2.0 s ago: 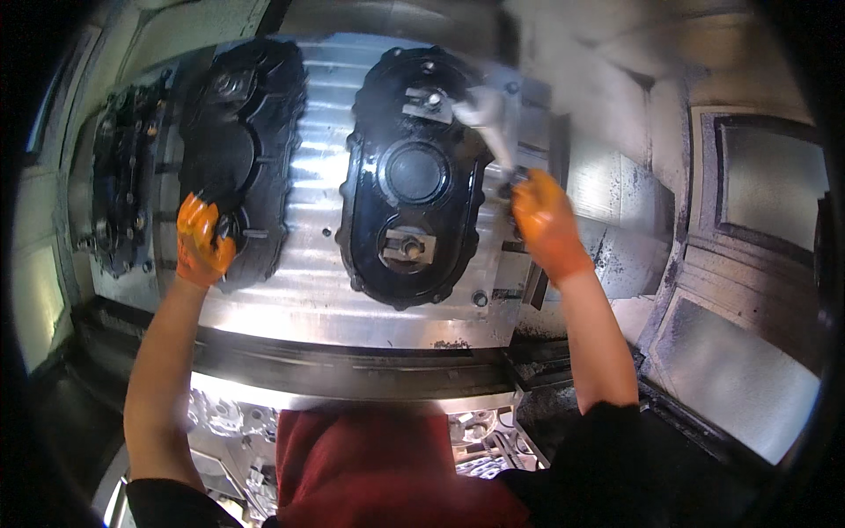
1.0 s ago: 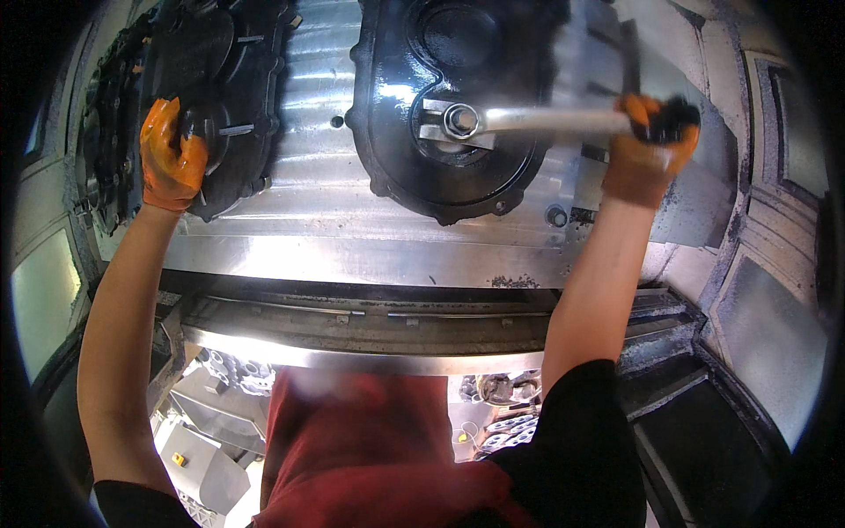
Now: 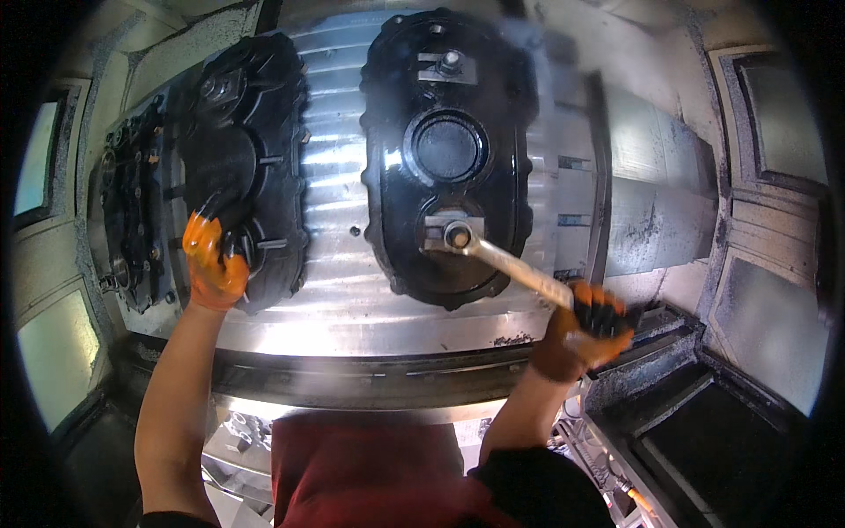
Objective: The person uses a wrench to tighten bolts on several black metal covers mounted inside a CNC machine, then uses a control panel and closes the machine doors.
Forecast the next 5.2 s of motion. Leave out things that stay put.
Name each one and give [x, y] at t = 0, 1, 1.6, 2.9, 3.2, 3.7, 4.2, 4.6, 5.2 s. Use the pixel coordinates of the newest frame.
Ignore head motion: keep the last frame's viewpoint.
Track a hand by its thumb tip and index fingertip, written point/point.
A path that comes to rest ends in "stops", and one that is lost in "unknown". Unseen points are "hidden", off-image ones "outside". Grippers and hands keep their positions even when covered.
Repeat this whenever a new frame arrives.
silver combination wrench: [533, 279] [533, 60] [521, 132] [536, 64] [538, 107] [544, 247] [539, 221] [538, 242] [559, 102]
left hand: [226, 241]/[223, 214] [223, 244]/[225, 216] [228, 241]/[228, 213] [231, 245]/[223, 217] [233, 239]/[229, 208] [224, 237]/[212, 212] [214, 225]/[203, 200] [228, 244]/[215, 217] [237, 247]/[226, 212]
right hand: [642, 322]/[616, 325] [639, 52]/[612, 50] [612, 163]/[587, 169] [623, 57]/[609, 62] [651, 127]/[629, 124] [661, 264]/[635, 283] [655, 235]/[630, 250] [646, 247]/[625, 249] [676, 143]/[659, 132]

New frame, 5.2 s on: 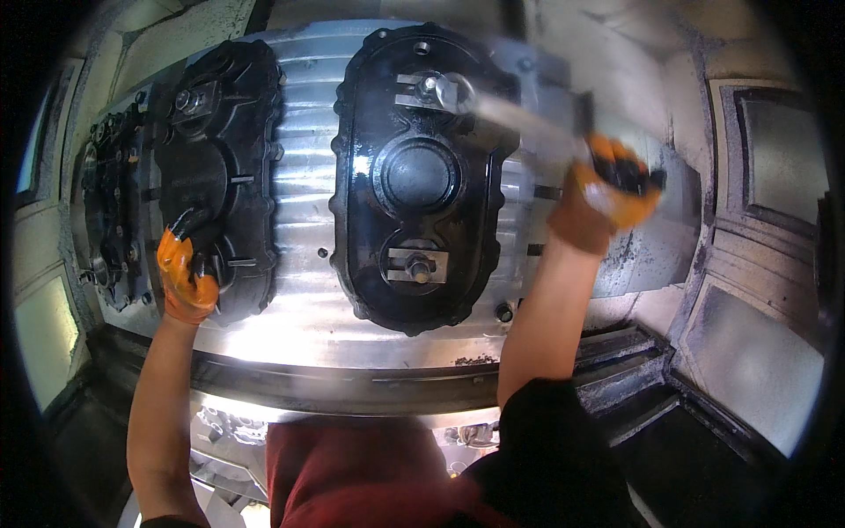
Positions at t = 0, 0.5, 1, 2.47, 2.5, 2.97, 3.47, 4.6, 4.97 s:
silver combination wrench: [544, 131] [526, 84] [528, 95] [512, 244] [507, 259] [529, 102] [529, 108] [505, 263] [498, 270]
left hand: [208, 261]/[197, 228] [195, 259]/[192, 227] [196, 257]/[190, 228] [187, 227]/[180, 201] [189, 234]/[182, 208] [198, 260]/[199, 234] [196, 259]/[185, 230] [191, 233]/[179, 208] [193, 244]/[187, 220]
right hand: [663, 185]/[646, 173] [630, 89]/[604, 76] [624, 110]/[608, 110] [610, 293]/[585, 294] [612, 292]/[588, 295] [636, 113]/[610, 120] [627, 135]/[608, 110] [611, 290]/[583, 302] [603, 295]/[584, 294]

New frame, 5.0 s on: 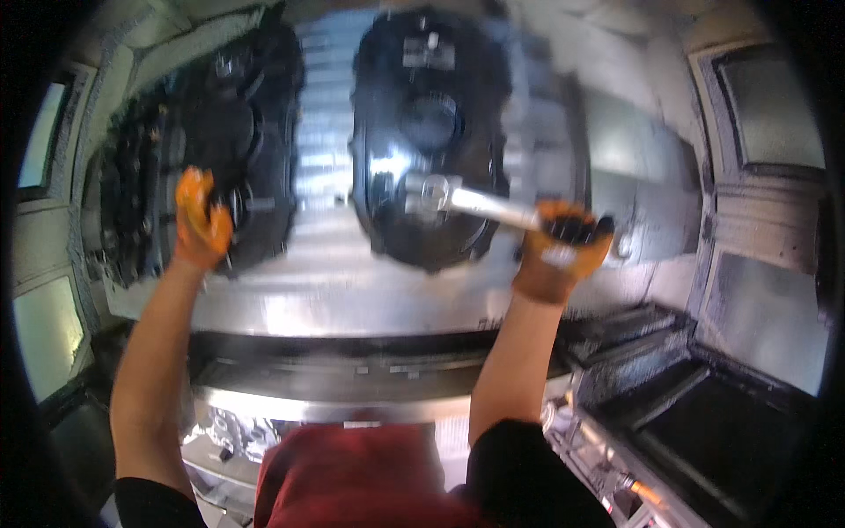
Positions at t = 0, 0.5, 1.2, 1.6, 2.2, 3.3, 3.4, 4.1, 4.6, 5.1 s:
silver combination wrench: [511, 214] [511, 72] [520, 63] [401, 155] [351, 223] [321, 258] [320, 257] [282, 291] [339, 31] [333, 38]
left hand: [210, 203]/[208, 175] [223, 211]/[218, 176] [227, 208]/[226, 177] [245, 208]/[237, 183] [133, 227]/[115, 211] [136, 236]/[118, 220] [136, 237]/[118, 221] [139, 237]/[123, 223] [140, 242]/[122, 226] [141, 244]/[122, 228]
right hand: [615, 226]/[597, 223] [595, 69]/[575, 74] [589, 35]/[573, 36] [422, 181]/[414, 178] [373, 269]/[376, 247] [330, 323]/[330, 289] [332, 333]/[332, 292] [295, 329]/[288, 315] [348, 33]/[375, 32] [332, 37]/[355, 30]

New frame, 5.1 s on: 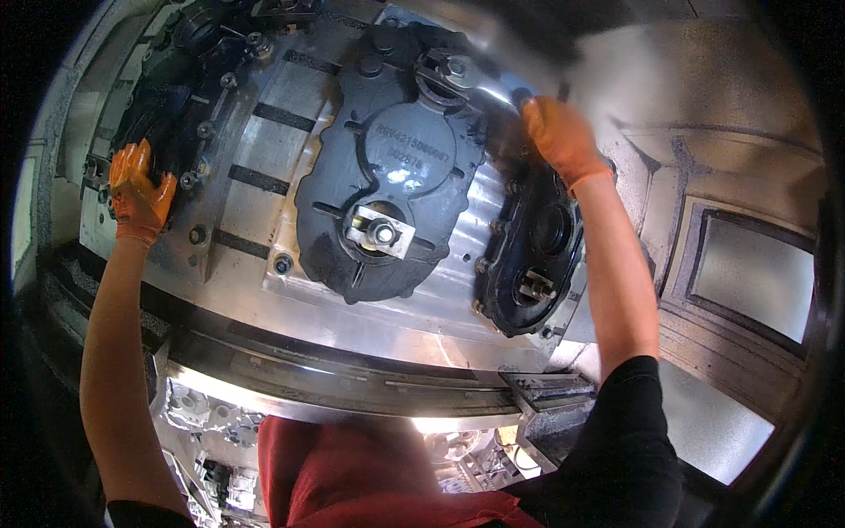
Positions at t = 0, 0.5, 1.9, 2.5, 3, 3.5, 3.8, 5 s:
silver combination wrench: [515, 106] [523, 118] [399, 493] [539, 478] hidden hidden hidden hidden
left hand: [158, 173]/[142, 142] [171, 176]/[154, 145] [167, 238]/[159, 219] [228, 363]/[235, 343] [286, 458]/[277, 445] [357, 254]/[318, 203] [387, 246]/[348, 199] [335, 265]/[325, 239]
right hand: [522, 109]/[532, 111] [518, 122]/[538, 119] [424, 469]/[414, 465] [542, 478]/[541, 475] [523, 481]/[523, 471] [502, 408]/[540, 385] [517, 283]/[543, 268] [467, 448]/[462, 437]

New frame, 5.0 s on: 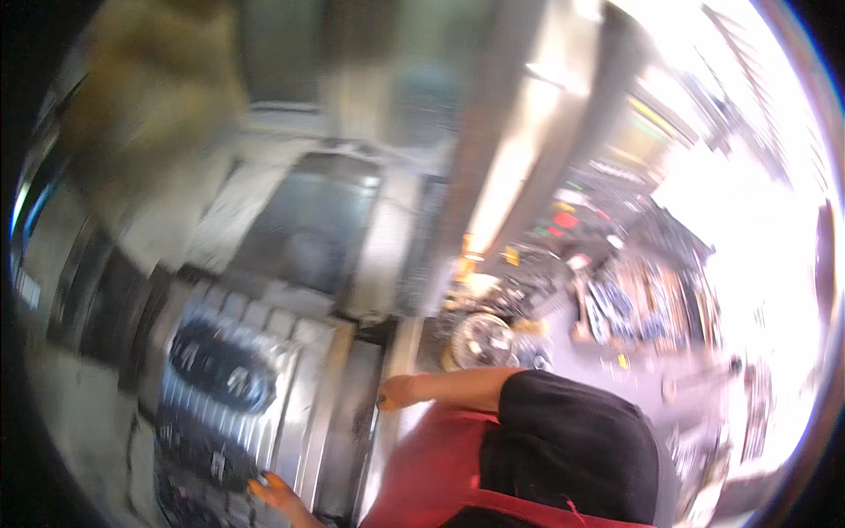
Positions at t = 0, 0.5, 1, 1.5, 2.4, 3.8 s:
left hand: [266, 472]/[251, 476] [456, 210]/[421, 163] [549, 51]/[567, 20] [518, 51]/[505, 5] [508, 32]/outside [512, 37]/[513, 11]
right hand: [378, 406]/[385, 400] [540, 273]/[530, 273] [549, 246]/[541, 244] [545, 268]/[544, 269] [638, 209]/[656, 198] [636, 207]/[653, 195]

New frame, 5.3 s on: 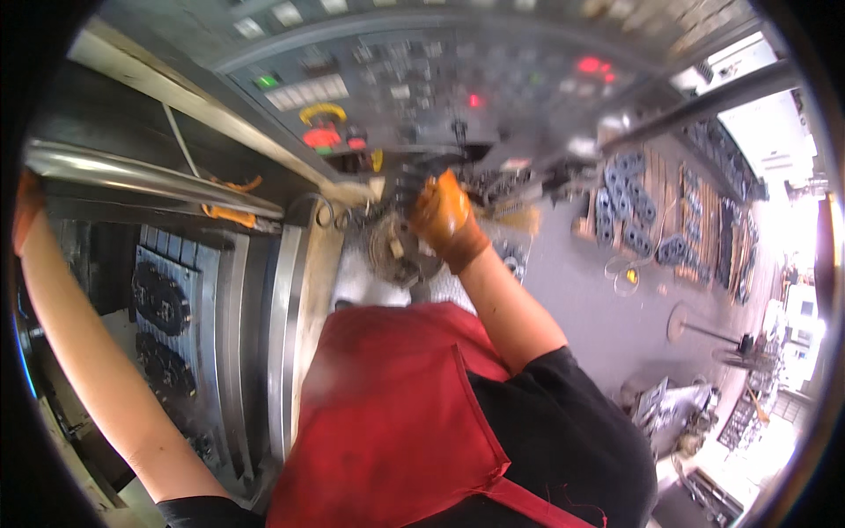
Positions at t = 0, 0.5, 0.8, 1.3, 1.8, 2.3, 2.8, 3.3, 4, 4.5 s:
right hand: [439, 166]/[417, 169] [420, 211]/[396, 213] [395, 255]/[378, 249] [343, 257]/[329, 261] [182, 300]/[169, 289] [182, 294]/[175, 286] [182, 303]/[176, 292] [176, 288]/[171, 278] [155, 287]/[158, 283] [151, 290]/[157, 288]

